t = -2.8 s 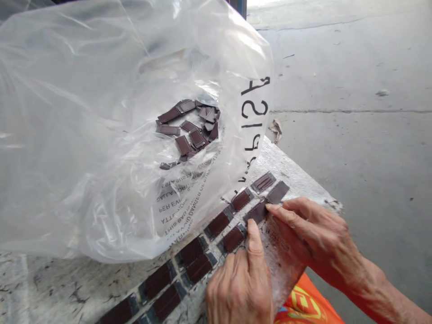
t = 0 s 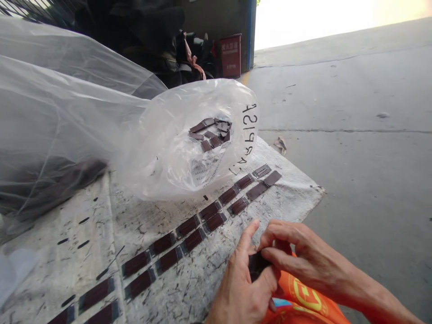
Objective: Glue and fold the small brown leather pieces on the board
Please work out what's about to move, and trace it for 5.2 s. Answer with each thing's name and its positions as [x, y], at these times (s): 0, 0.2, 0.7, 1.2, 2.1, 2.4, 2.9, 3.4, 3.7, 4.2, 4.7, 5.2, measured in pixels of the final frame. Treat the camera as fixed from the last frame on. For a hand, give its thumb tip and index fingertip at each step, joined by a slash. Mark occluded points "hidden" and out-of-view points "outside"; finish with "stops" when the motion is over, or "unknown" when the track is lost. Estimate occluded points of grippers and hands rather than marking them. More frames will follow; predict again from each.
bunch of dark brown leather strips: [257, 265] [253, 254] [258, 255] [259, 256] hidden hidden hidden hidden hidden hidden hidden hidden
small brown leather strip: hidden hidden hidden [261, 247] [236, 207] stops
left hand: [270, 260]/[256, 222] [265, 245]/[266, 239] [272, 245]/[273, 248] [274, 245]/[259, 221] [232, 237]/[236, 213] [231, 238]/[235, 211] [230, 237]/[233, 211] [231, 234]/[234, 211] [230, 235]/[234, 211] [230, 235]/[234, 210] [230, 236]/[234, 212] [229, 233]/[234, 214]
right hand: [268, 249]/[271, 264] [272, 221]/[267, 224] [281, 197]/[267, 188] [264, 239]/[268, 252] [248, 203]/[248, 208] [249, 200]/[249, 206] [248, 198]/[248, 204] [265, 201]/[254, 195] [262, 210]/[248, 204] [262, 208]/[248, 203] [250, 203]/[248, 200] [262, 213]/[258, 216]

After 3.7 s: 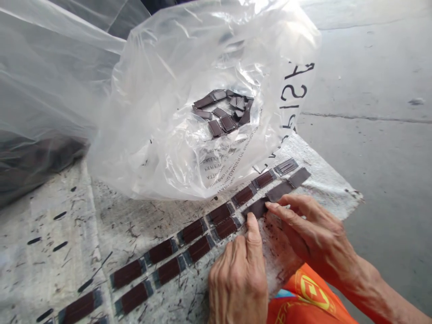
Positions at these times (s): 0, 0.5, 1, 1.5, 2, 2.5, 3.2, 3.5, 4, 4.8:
small brown leather strip: hidden hidden hidden [266, 220] [270, 233] stops
right hand: [286, 216]/[269, 208] [289, 216]/[272, 208] [273, 208]/[268, 202] [290, 223]/[285, 227] [292, 238]/[285, 242] [286, 238]/[284, 244] [288, 238]/[282, 245] [287, 237]/[283, 244] [288, 236]/[283, 242] [286, 233]/[282, 237]

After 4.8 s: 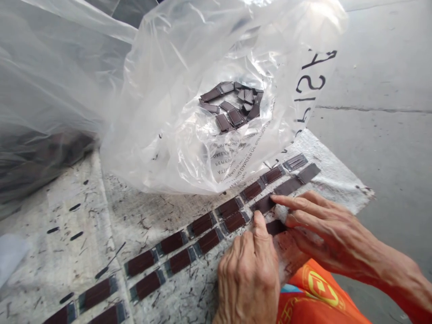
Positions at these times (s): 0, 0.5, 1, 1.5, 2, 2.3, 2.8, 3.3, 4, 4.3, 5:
small brown leather strip: [276, 227] [276, 228] [276, 231] [276, 235] [238, 233] [236, 230] [237, 226] stops
left hand: [257, 239]/[260, 213] [259, 240]/[259, 221] [266, 249]/[271, 269] [277, 290]/[280, 304] [227, 269]/[230, 247] [225, 265]/[228, 239] [225, 261]/[227, 235] stops
right hand: [295, 228]/[290, 231] [298, 230]/[292, 231] [297, 237]/[292, 238] [298, 240]/[296, 245] [253, 233]/[254, 241] [250, 229]/[251, 240] [247, 226]/[251, 235] [249, 225]/[251, 232] [248, 225]/[251, 235] [248, 225]/[251, 235] [247, 225]/[249, 231]

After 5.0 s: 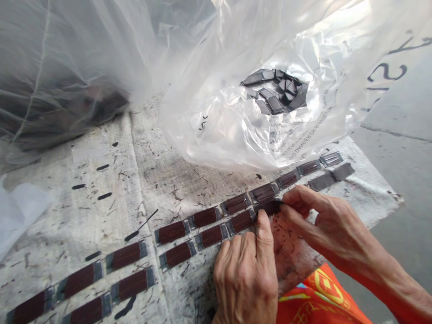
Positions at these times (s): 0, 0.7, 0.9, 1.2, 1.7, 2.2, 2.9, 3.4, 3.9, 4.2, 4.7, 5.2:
left hand: [256, 238]/[262, 214] [255, 235]/[263, 214] [255, 234]/[261, 212] [255, 233]/[263, 213] [256, 233]/[262, 213] [259, 235]/[263, 214] [257, 233]/[262, 213] [248, 233]/[248, 210] [255, 240]/[251, 217] [255, 242]/[252, 220] [260, 247]/[260, 224] [263, 247]/[266, 227]
right hand: [284, 207]/[285, 214] [302, 226]/[287, 215] [294, 222]/[281, 209] [297, 219]/[284, 210] [295, 220]/[279, 207] [314, 232]/[299, 214] [285, 235]/[283, 214] [270, 242]/[263, 222] [292, 241]/[296, 200] [313, 224]/[313, 188] [333, 203]/[327, 177] [332, 198]/[328, 177]

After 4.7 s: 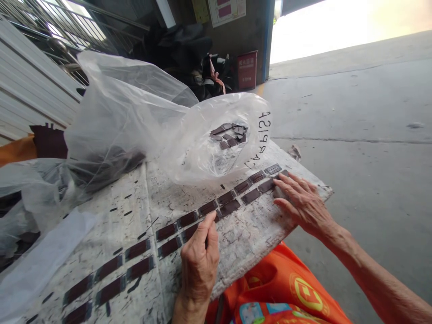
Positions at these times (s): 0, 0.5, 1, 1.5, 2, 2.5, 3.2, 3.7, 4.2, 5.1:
bunch of dark brown leather strips: hidden hidden hidden hidden [223, 317] outside outside outside hidden hidden
small brown leather strip: hidden hidden hidden hidden hidden hidden [246, 316] [250, 323] [228, 249] [208, 222]
left hand: [213, 227]/[216, 215] [216, 228]/[221, 217] [220, 246]/[229, 235] [217, 270]/[227, 252] [207, 276]/[227, 257] [217, 285]/[236, 260] outside/[255, 285] [254, 319]/[249, 310] [191, 270]/[198, 258] [202, 251]/[204, 228]
right hand: [276, 199]/[274, 182] [276, 196]/[274, 183] [300, 197]/[298, 186] [303, 236]/[296, 221] [236, 286]/[232, 281] [241, 300]/[238, 293] [246, 310]/[239, 284] [245, 315]/[251, 308] [236, 248]/[240, 245] [217, 222]/[220, 225]

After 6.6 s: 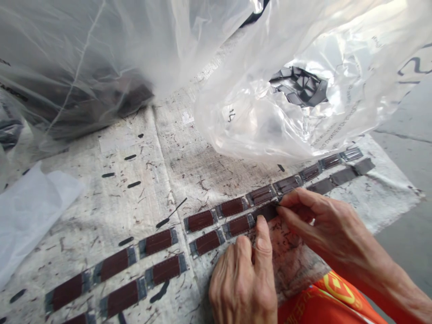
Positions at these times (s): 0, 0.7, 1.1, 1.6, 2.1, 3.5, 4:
right hand: [283, 210]/[283, 218] [313, 228]/[304, 222] [325, 223]/[312, 211] [284, 234]/[276, 215] [275, 240]/[271, 216] [269, 253]/[259, 214] [260, 253]/[255, 224]

